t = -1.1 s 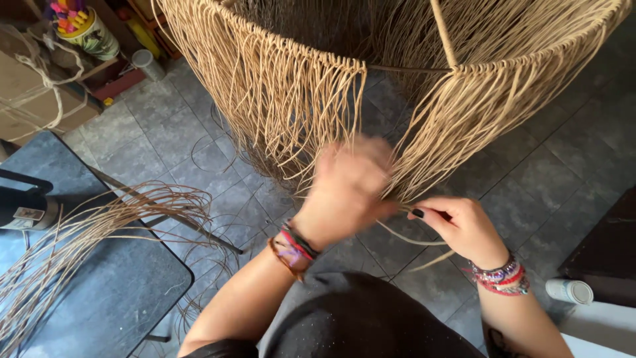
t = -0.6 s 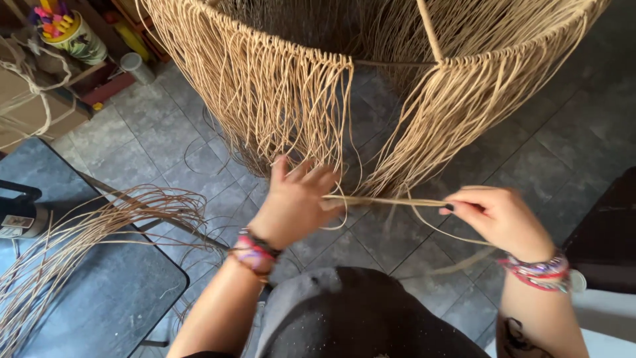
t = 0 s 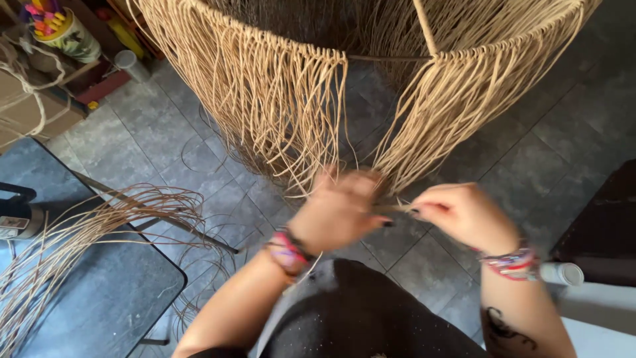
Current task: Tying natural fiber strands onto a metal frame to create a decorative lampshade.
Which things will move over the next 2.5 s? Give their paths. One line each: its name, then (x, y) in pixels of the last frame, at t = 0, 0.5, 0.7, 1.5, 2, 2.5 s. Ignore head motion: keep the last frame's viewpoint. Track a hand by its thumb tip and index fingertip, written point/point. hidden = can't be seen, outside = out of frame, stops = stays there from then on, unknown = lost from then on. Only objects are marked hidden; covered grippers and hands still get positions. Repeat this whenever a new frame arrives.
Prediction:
thin tan fiber strands: (396, 208) (402, 205) (390, 185) (356, 173) (364, 162) (374, 135)
left hand: (379, 219)/(372, 192) (388, 209)/(379, 201) (334, 198)/(334, 196) (343, 164)/(338, 169) (352, 165)/(350, 165) (352, 135)/(353, 139)
right hand: (425, 207)/(422, 211) (414, 202)/(406, 202) (448, 190)/(439, 195) (371, 172)/(368, 177) (379, 165)/(374, 164) (396, 142)/(403, 150)

